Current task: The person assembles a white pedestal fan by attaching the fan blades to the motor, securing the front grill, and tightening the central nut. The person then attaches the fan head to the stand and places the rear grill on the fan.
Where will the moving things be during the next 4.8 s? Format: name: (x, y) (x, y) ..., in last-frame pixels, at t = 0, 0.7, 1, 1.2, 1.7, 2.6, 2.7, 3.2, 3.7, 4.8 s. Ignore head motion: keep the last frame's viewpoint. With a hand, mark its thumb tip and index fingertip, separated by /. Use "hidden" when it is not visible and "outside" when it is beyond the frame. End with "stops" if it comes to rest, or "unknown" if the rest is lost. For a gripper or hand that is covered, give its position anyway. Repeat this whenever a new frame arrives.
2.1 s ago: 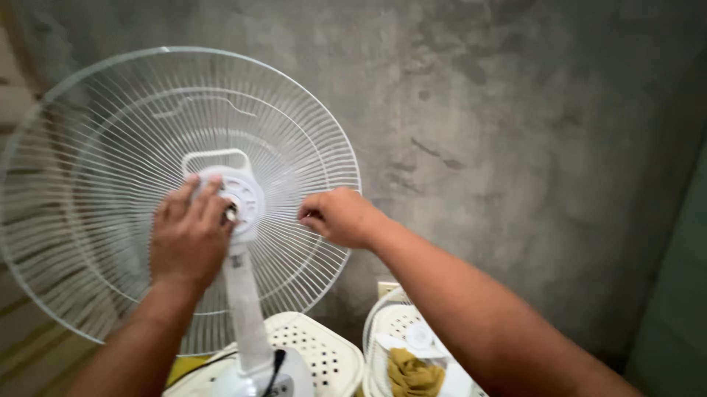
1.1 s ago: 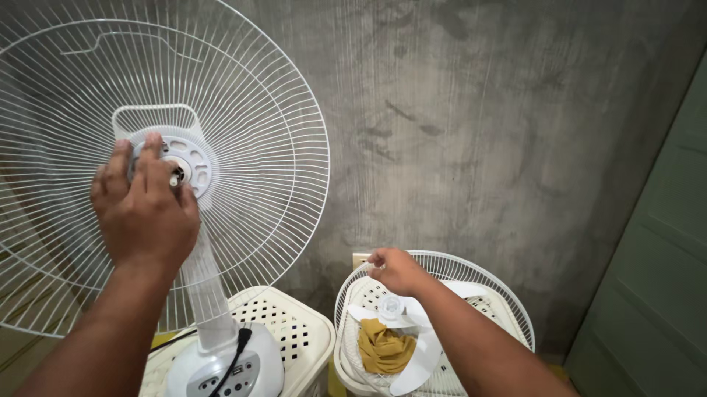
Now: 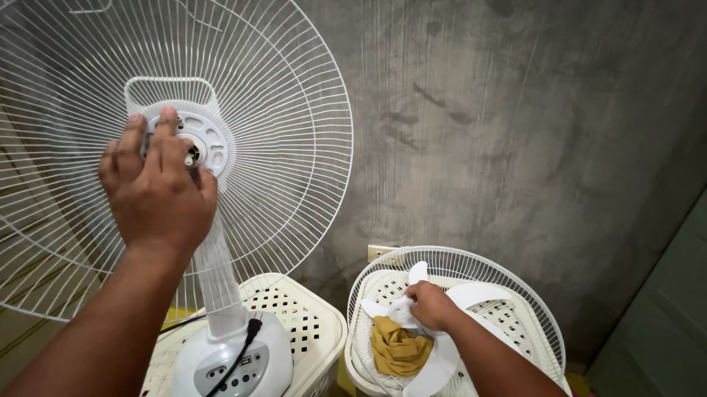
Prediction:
white plastic ring nut: (402, 308) (402, 308) (402, 308) (376, 297) (360, 236) (120, 155) (121, 153) (108, 137) (105, 136) (112, 139)
left hand: (199, 167)/(177, 147) (198, 167)/(171, 132) (194, 166)/(170, 132) (195, 165)/(166, 124) (192, 163)/(167, 118) (171, 157)/(173, 130) (177, 161)/(167, 130) (191, 181)/(162, 112) (189, 178)/(168, 118) (175, 183)/(164, 121)
right hand: (411, 310)/(405, 296) (417, 294)/(414, 287) (392, 309)/(394, 290) (379, 317)/(381, 308) (378, 235)/(374, 234) (220, 147)/(201, 140) (214, 145)/(198, 137) (203, 129)/(197, 123) (203, 128)/(199, 124) (197, 142)/(187, 122)

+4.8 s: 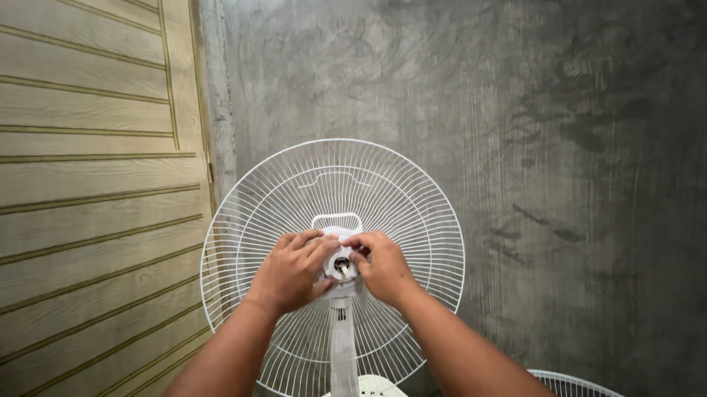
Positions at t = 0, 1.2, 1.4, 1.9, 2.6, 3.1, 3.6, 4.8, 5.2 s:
left hand: (335, 285)/(336, 244) (341, 288)/(335, 240) (332, 281)/(340, 243) (332, 284)/(336, 243) (330, 271)/(335, 243) (339, 288)/(335, 243) stops

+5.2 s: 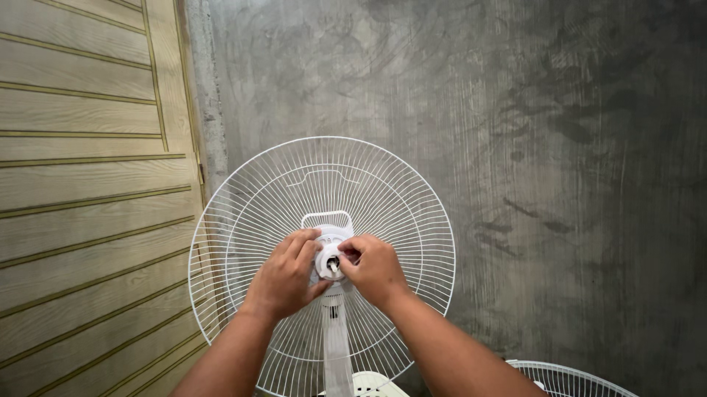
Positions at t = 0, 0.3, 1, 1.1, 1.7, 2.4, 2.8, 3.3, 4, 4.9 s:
left hand: (330, 285)/(317, 245) (329, 283)/(317, 249) (329, 285)/(317, 251) (328, 283)/(317, 251) (324, 283)/(322, 245) (323, 281)/(323, 244) (325, 279)/(324, 245) (326, 275)/(337, 246) (332, 283)/(333, 245) (322, 282)/(321, 236)
right hand: (343, 258)/(342, 249) (342, 257)/(342, 250) (340, 258)/(336, 250) (340, 258)/(337, 250) (343, 260)/(336, 244) (342, 266)/(347, 252) (340, 265)/(350, 256) (347, 265)/(357, 263) (342, 271)/(351, 272) (331, 276)/(325, 250)

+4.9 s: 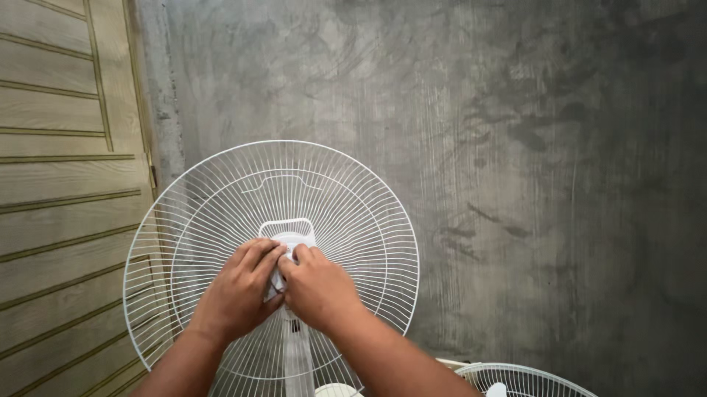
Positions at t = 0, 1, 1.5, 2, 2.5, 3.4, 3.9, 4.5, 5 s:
left hand: (284, 293)/(282, 246) (296, 298)/(297, 248) (288, 302)/(293, 260) (294, 299)/(299, 259) (291, 302)/(291, 265) (294, 288)/(287, 261) (289, 286)/(282, 259) stops
right hand: (293, 287)/(286, 260) (294, 292)/(295, 276) (294, 299)/(302, 291) (301, 297)/(306, 297) (298, 300)/(305, 302) (287, 293)/(297, 299) (284, 292)/(298, 295) (291, 287)/(302, 289) (288, 288)/(301, 295)

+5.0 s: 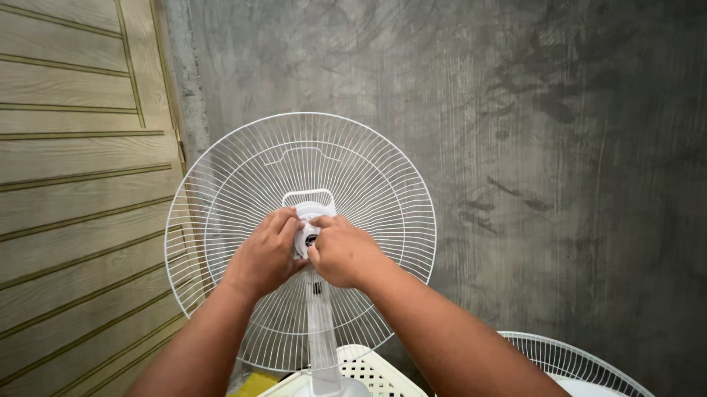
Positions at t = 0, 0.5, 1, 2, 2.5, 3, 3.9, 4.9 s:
left hand: (309, 262)/(299, 219) (291, 247)/(301, 217) (286, 238)/(301, 215) (311, 254)/(308, 212) (293, 251)/(304, 210) (292, 254)/(304, 207) stops

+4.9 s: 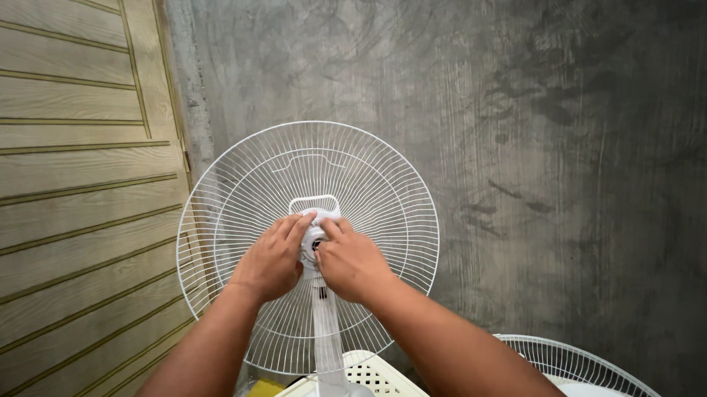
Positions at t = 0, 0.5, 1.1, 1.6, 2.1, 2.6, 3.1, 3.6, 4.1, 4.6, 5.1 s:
left hand: (294, 260)/(312, 210) (292, 256)/(311, 214) (303, 262)/(316, 227) (317, 265)/(311, 227) (317, 267)/(312, 227) (329, 262)/(308, 229) (341, 258)/(309, 235) (326, 248)/(316, 226) (317, 248)/(311, 226) (321, 255)/(326, 230) (315, 253)/(319, 224)
right hand: (316, 254)/(327, 257) (325, 261)/(333, 259) (319, 249)/(327, 264) (332, 262)/(322, 223) (320, 255)/(323, 236) (308, 230)/(320, 215) (351, 159)/(360, 107) (311, 236)/(321, 236) (318, 256)/(320, 261) stops

